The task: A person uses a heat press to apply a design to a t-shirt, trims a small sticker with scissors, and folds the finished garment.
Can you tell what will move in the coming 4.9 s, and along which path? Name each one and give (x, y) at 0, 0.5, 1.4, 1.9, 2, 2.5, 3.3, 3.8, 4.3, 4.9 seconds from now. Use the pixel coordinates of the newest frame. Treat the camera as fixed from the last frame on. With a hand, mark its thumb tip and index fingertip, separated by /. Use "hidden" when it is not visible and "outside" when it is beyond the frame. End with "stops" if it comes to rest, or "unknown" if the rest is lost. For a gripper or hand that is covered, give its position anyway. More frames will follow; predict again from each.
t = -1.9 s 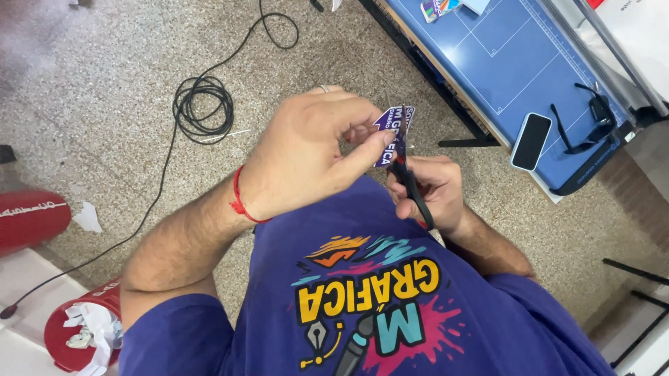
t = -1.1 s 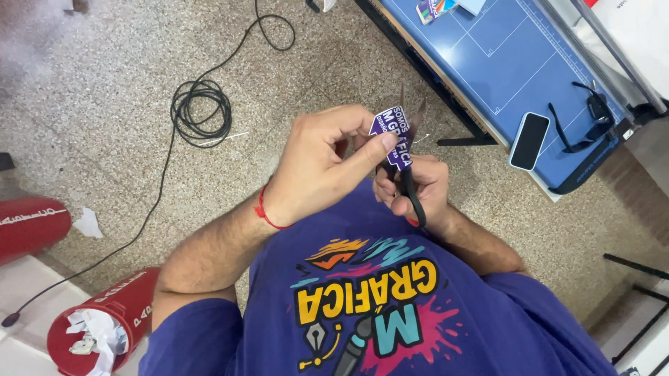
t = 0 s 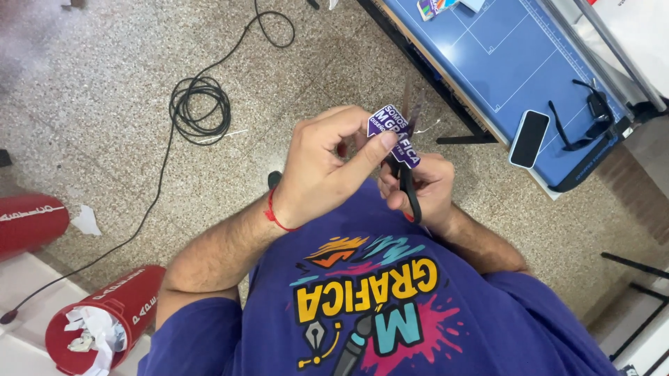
purple M Gráfica sticker: (395, 136) (392, 139) (389, 133) (391, 137) (393, 139) (404, 143) (387, 142) (373, 132) (308, 137) (282, 102)
black and red scissors: (403, 157) (406, 156) (401, 156) (400, 159) (404, 158) (414, 157) (400, 159) (388, 156) (331, 154) (310, 128)
left hand: (391, 133)/(368, 155) (390, 138)/(375, 151) (381, 128)/(370, 142) (381, 129)/(368, 144) (385, 133)/(370, 149) (398, 142)/(385, 159) (379, 142)/(361, 153) (370, 142)/(359, 128) (305, 122)/(294, 136) (277, 87)/(271, 101)
right hand: (391, 206)/(394, 188) (396, 209)/(396, 192) (394, 210)/(399, 195) (393, 212)/(391, 194) (397, 212)/(393, 194) (403, 213)/(396, 194) (393, 213)/(395, 196) (379, 209)/(389, 191) (315, 210)/(320, 187) (281, 173)/(299, 165)

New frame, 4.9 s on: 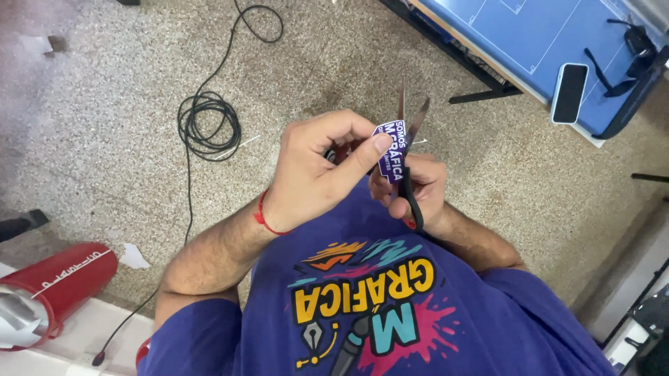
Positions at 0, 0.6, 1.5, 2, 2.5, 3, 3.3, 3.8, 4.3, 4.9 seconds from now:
purple M Gráfica sticker: (392, 150) (442, 15) outside outside outside outside outside outside outside outside
black and red scissors: (403, 159) (440, 62) outside outside outside outside outside outside outside outside
left hand: (386, 138)/(378, 151) outside/(422, 22) outside outside outside outside outside outside outside outside
right hand: (397, 214)/(389, 192) (435, 108)/(423, 98) (366, 11)/(363, 26) (356, 7)/(361, 32) (360, 22)/outside (365, 21)/outside (367, 17)/outside (370, 17)/outside (366, 32)/outside (371, 38)/outside

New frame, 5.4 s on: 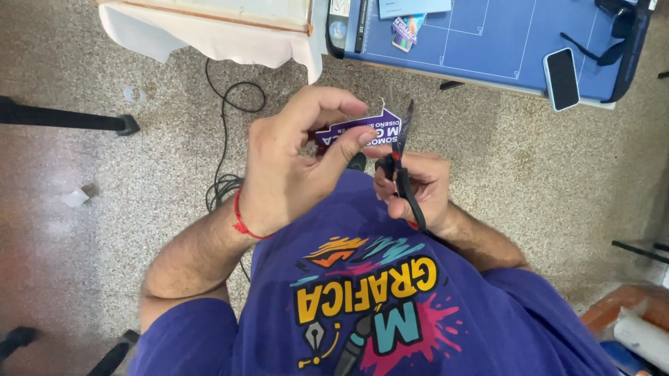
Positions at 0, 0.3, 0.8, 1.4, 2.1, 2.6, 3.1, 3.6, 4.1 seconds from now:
purple M Gráfica sticker: (358, 131) (366, 134) (361, 131) (355, 125) (380, 134) (369, 132) (369, 131) (368, 129) (367, 126)
left hand: (370, 128)/(358, 110) (372, 137)/(361, 115) (368, 132)/(354, 107) (368, 125)/(349, 90) (385, 147)/(375, 112) (374, 137)/(359, 103) (373, 138)/(360, 105) (374, 136)/(361, 102) (373, 131)/(364, 99)
right hand: (393, 211)/(371, 152) (396, 209)/(378, 147) (393, 210)/(375, 150) (386, 212)/(371, 154) (397, 207)/(393, 186) (395, 204)/(380, 148) (393, 204)/(377, 149) (391, 204)/(380, 151) (389, 200)/(383, 149)

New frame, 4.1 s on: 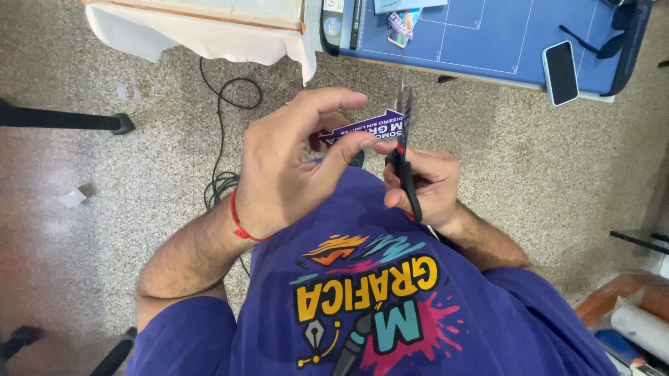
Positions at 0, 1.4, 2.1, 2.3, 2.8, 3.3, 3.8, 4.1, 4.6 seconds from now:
purple M Gráfica sticker: (363, 129) (347, 124) (346, 129) (346, 130) (318, 121) (358, 123) (364, 103) (370, 85) (440, 51)
black and red scissors: (401, 151) (384, 158) (382, 160) (381, 161) (375, 162) (422, 100) (420, 109) (417, 119) (499, 51)
left hand: (369, 135)/(359, 101) (361, 130)/(347, 127) (360, 130)/(344, 133) (358, 132)/(344, 133) (337, 120)/(329, 114) (364, 141)/(365, 126) (341, 121)/(342, 125) (348, 104)/(348, 99) (432, 56)/(431, 50)
right hand: (387, 201)/(380, 149) (377, 208)/(366, 153) (377, 209)/(366, 156) (377, 210)/(366, 158) (384, 210)/(354, 159) (377, 159)/(383, 92) (369, 158)/(381, 103) (388, 159)/(405, 91) (483, 78)/(508, 50)

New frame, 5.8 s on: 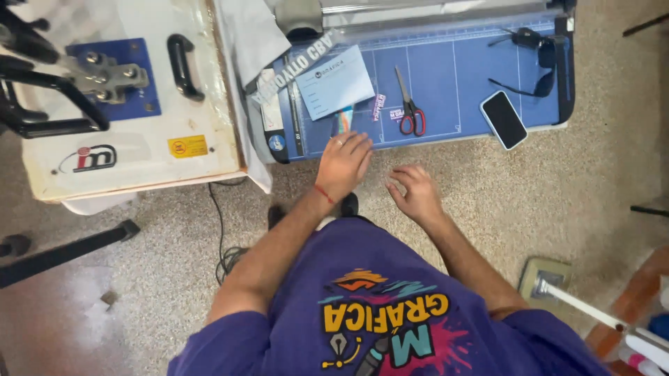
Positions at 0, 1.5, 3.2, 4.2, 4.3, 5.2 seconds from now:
heat press swing head with white platen: (115, 81) (123, 78) (80, 75) outside outside outside
small multicolored card: (345, 120) (335, 131) stops
left hand: (372, 151)/(373, 141) (34, 110)/(57, 132) (197, 100)/(186, 65) outside outside outside
right hand: (388, 185)/(389, 176) (65, 115)/(80, 115) outside unknown

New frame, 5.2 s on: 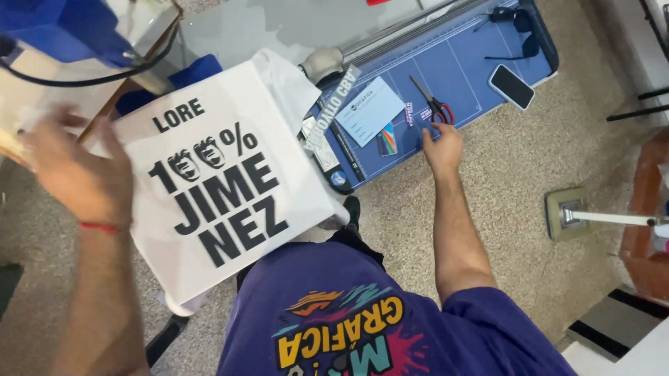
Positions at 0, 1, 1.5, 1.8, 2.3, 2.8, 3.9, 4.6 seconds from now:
purple M Gráfica sticker: (426, 113) (429, 113) (446, 156) (423, 216) (395, 311) (427, 342) outside outside
black and red scissors: (434, 103) (467, 152) (494, 122) (488, 187) (472, 292) (442, 287) outside outside
left hand: (95, 120)/(75, 111) (422, 124)/(415, 118) (436, 169)/(425, 148) (407, 239)/(393, 216) (374, 318)/(368, 308) (391, 321)/(384, 316) outside outside
right hand: (424, 128)/(431, 123) (450, 160)/(440, 159) (435, 149)/(447, 133) (415, 191)/(436, 179) (395, 263)/(421, 251) (412, 293)/(400, 253) outside/(410, 353) outside/(403, 351)

